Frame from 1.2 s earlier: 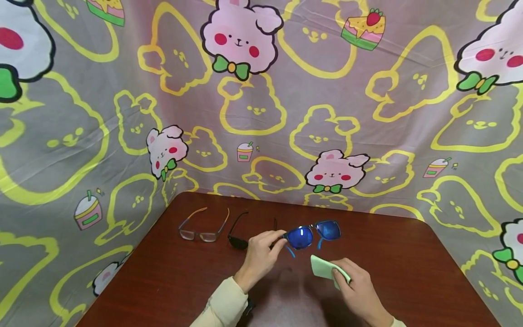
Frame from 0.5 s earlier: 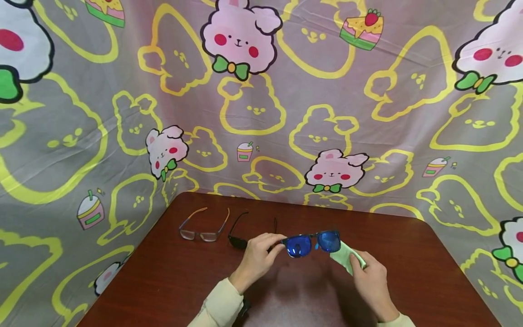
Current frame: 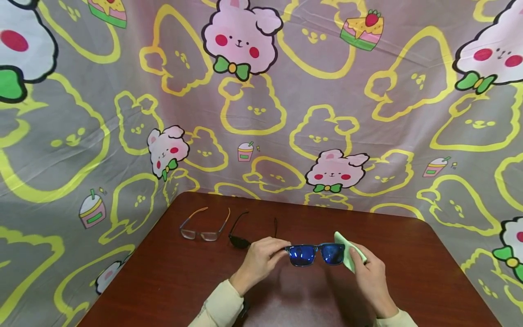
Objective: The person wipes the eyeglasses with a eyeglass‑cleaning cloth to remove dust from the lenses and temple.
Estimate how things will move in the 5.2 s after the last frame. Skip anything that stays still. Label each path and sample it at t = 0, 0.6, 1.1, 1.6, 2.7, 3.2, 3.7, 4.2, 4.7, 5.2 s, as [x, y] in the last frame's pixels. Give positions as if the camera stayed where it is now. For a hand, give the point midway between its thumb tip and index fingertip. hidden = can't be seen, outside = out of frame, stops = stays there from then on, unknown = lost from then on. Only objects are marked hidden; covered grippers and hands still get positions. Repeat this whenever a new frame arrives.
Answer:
right hand: [350, 247] [350, 244] [349, 247] [343, 248] [342, 253] [340, 253] [341, 256] [342, 256] stops

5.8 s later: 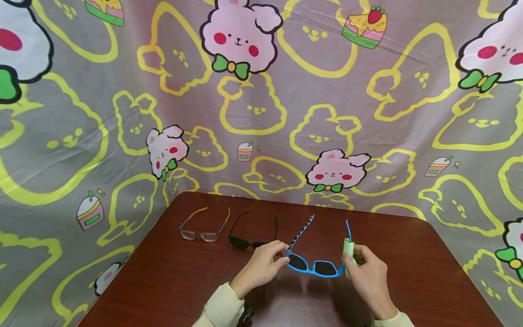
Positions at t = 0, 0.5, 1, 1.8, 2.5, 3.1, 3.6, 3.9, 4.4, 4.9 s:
blue-framed sunglasses: [314, 264] [314, 268] [314, 270] [314, 274] [310, 264] [307, 255] [305, 248] [306, 246] [307, 245] [310, 244]
light green cleaning cloth: [349, 254] [352, 253] [354, 250] [358, 246] [365, 241] [354, 244] [348, 248] [347, 250] [349, 251] [340, 251]
left hand: [290, 259] [290, 263] [290, 264] [293, 268] [287, 258] [284, 249] [281, 244] [281, 243] [283, 246] [286, 248]
right hand: [347, 252] [351, 250] [353, 247] [357, 244] [366, 238] [356, 245] [346, 249] [349, 248] [356, 253] [341, 253]

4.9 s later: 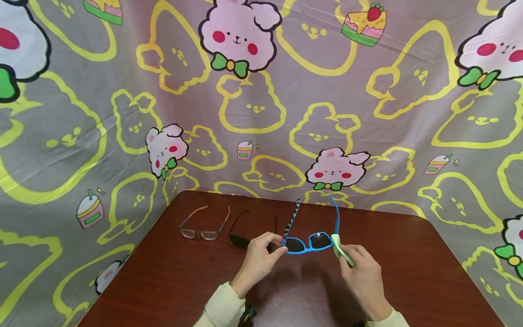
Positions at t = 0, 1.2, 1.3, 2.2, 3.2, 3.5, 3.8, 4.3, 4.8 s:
blue-framed sunglasses: [310, 242] [312, 240] [312, 240] [315, 241] [317, 242] [319, 244] [320, 245] [323, 247] [323, 249]
light green cleaning cloth: [340, 249] [329, 242] [328, 243] [325, 247] [333, 244] [334, 245] [335, 244] [337, 244] [333, 244]
left hand: [286, 246] [288, 245] [289, 245] [292, 249] [293, 250] [296, 252] [297, 253] [300, 255] [301, 256]
right hand: [341, 251] [328, 252] [327, 252] [324, 254] [329, 251] stops

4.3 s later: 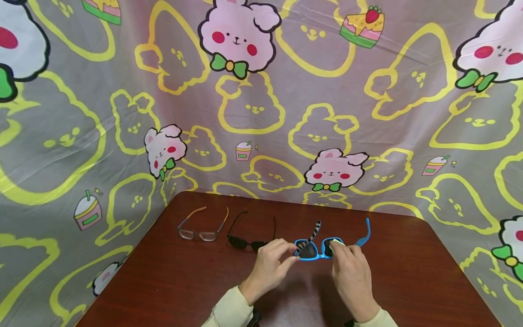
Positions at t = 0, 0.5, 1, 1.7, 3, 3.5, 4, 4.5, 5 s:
light green cleaning cloth: [336, 244] [332, 245] [328, 245] [325, 246] [334, 245] [331, 248] [329, 251] [323, 253] [319, 253]
right hand: [333, 249] [330, 249] [326, 251] [324, 254] [334, 251] [332, 249] [329, 248] [320, 254] [316, 257]

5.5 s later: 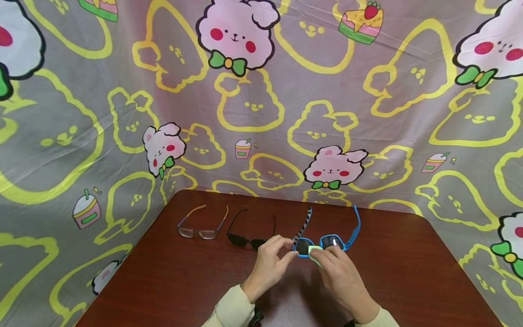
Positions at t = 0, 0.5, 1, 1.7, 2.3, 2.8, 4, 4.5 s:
blue-framed sunglasses: [320, 243] [321, 245] [321, 245] [321, 244] [323, 246] [324, 251] [327, 254] [328, 256]

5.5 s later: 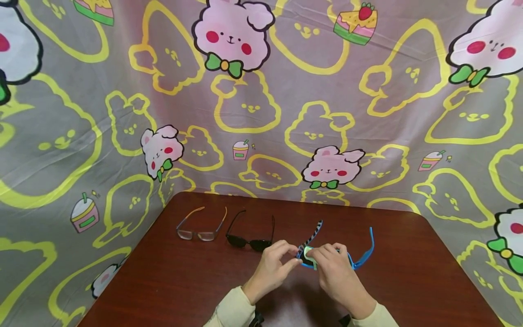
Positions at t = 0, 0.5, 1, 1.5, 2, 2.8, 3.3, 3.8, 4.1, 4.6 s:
blue-framed sunglasses: [327, 256] [325, 254] [317, 250] [308, 252] [303, 257] [296, 264] [297, 269] stops
light green cleaning cloth: [310, 256] [308, 257] [308, 261] [314, 256] [316, 255] [321, 256] [320, 248] [319, 242] [314, 243] [311, 243]
left hand: [301, 258] [299, 255] [294, 248] [290, 243] [291, 241] [292, 247] [297, 252] [301, 257] stops
right hand: [311, 259] [310, 263] [310, 265] [315, 259] [318, 256] [323, 255] [320, 252] [321, 250] [316, 253] [311, 253]

